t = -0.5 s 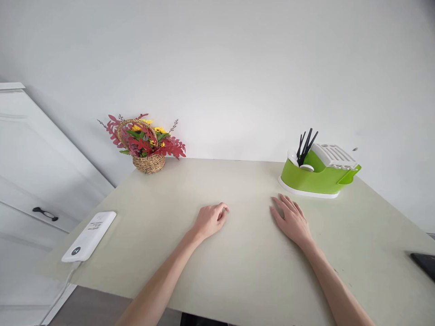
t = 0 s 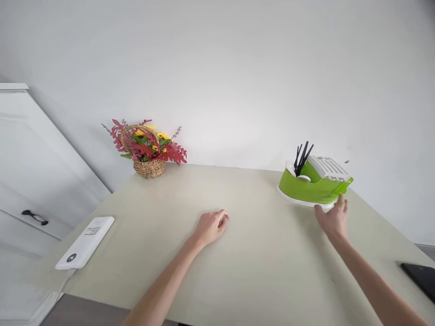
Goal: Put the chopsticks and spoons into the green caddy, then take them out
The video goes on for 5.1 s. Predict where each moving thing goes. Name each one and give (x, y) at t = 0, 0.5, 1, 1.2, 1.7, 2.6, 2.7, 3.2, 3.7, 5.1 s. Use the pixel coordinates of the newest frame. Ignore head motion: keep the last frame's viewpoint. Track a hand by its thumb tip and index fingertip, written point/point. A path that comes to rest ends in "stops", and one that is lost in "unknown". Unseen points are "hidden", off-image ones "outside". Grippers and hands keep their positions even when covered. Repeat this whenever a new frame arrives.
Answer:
green utensil caddy: (313, 186) (312, 186) (309, 188) (303, 191) (264, 201) (248, 205) (247, 206) (244, 207) stops
bunch of black chopsticks: (300, 165) (300, 165) (300, 165) (300, 165) (300, 165) (300, 165) (300, 165) (300, 165) (227, 186) (167, 200)
left hand: (223, 220)/(229, 220) (224, 220)/(228, 221) (224, 221)/(228, 222) (223, 221)/(228, 221) (222, 215)/(225, 212) (210, 203)/(208, 203) (209, 200)/(208, 203) (215, 145)/(213, 150) (246, 164)/(240, 165) (152, 155)/(158, 158)
right hand: (314, 203)/(340, 193) (314, 203)/(329, 194) (306, 209)/(322, 198) (299, 213)/(315, 200) (265, 229)/(278, 207) (252, 237)/(261, 214) (252, 238)/(260, 214) (253, 239)/(259, 215) (256, 240)/(258, 216) (254, 244)/(256, 219)

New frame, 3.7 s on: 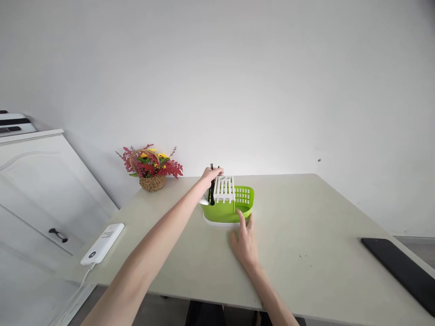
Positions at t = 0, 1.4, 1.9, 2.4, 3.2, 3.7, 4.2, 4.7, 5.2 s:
bunch of black chopsticks: (212, 190) (164, 205) (148, 233) (154, 240) (151, 243) (151, 245) (152, 243) stops
left hand: (226, 172)/(221, 172) (154, 172)/(159, 173) (172, 195)/(173, 197) (176, 208)/(172, 206) (179, 215)/(178, 215) (178, 214)/(178, 214) (178, 215)/(179, 214) (178, 214)/(179, 214) (181, 205)/(182, 203)

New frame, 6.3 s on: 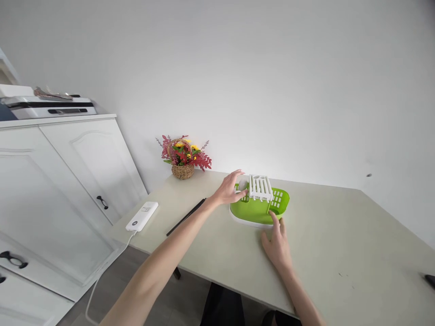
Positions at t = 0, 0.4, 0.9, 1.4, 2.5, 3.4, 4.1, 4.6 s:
bunch of white spoons: (241, 187) (241, 187) (241, 186) (241, 186) (242, 187) (241, 188) (233, 186) (208, 178)
left hand: (246, 192)/(246, 174) (245, 189)/(250, 181) (244, 187)/(245, 182) (244, 187)/(245, 183) (244, 189)/(247, 184) (245, 189)/(245, 189) (232, 168)/(231, 169) (201, 167)/(201, 171)

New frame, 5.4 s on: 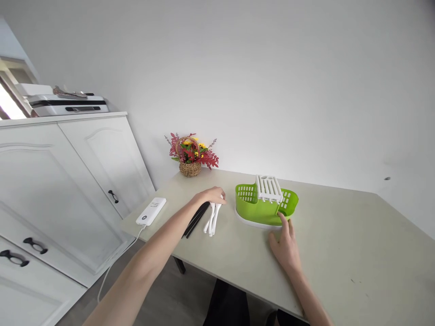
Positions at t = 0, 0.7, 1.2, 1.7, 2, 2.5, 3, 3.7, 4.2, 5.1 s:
bunch of white spoons: (213, 216) (213, 219) (213, 220) (214, 220) (214, 221) (214, 220) (217, 222) (217, 222) (223, 223) (223, 218)
left hand: (224, 205)/(223, 204) (227, 207)/(225, 208) (227, 207)/(226, 208) (228, 209)/(226, 209) (227, 209)/(226, 209) (229, 208)/(227, 208) (231, 205)/(227, 204) (234, 203)/(228, 200) (237, 202)/(231, 197) (234, 187)/(233, 186)

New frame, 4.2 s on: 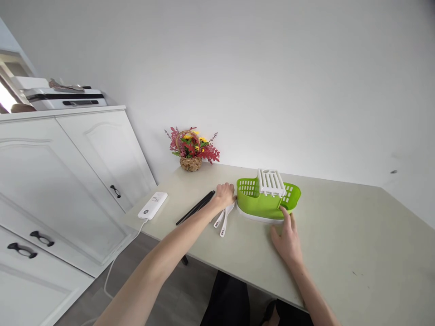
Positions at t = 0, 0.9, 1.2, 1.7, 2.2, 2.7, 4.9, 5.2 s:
green utensil caddy: (268, 197) (268, 197) (268, 197) (268, 198) (270, 195) (237, 178) (225, 176) (225, 176)
left hand: (237, 196)/(232, 191) (235, 181)/(234, 180) (237, 166)/(238, 167) (283, 189)/(277, 178) (282, 192)/(279, 175) (242, 170)/(245, 157) (280, 238)/(276, 250) (280, 242)/(278, 252)
right hand: (275, 225)/(280, 208) (274, 225)/(279, 208) (274, 225)/(279, 208) (275, 226)/(281, 207) (276, 225)/(286, 206) (276, 224)/(285, 209) (282, 254)/(278, 233) (278, 254)/(276, 238)

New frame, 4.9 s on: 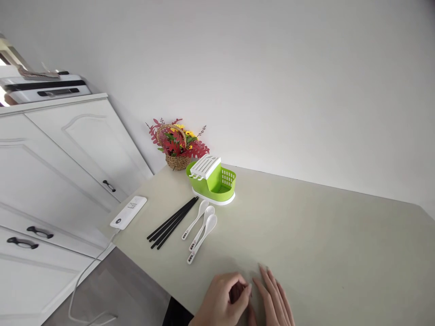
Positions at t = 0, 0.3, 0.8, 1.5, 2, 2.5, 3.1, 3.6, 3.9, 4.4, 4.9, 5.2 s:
left hand: (253, 289)/(246, 302) (252, 297)/(248, 307) (247, 304)/(246, 308) (247, 301)/(244, 307) (247, 298)/(243, 308) (247, 297)/(243, 307) (243, 308)/(240, 317) (162, 255)/(169, 252) (157, 246)/(152, 229) (155, 240)/(155, 226) (155, 240)/(158, 227) (154, 237)/(159, 230)
right hand: (257, 302)/(255, 277) (251, 303)/(253, 279) (252, 301)/(253, 278) (253, 297)/(254, 276) (253, 296)/(251, 276) (252, 297)/(250, 277) (252, 298)/(250, 281) (253, 299)/(250, 283) (253, 300)/(250, 284) (255, 303)/(252, 287) stops

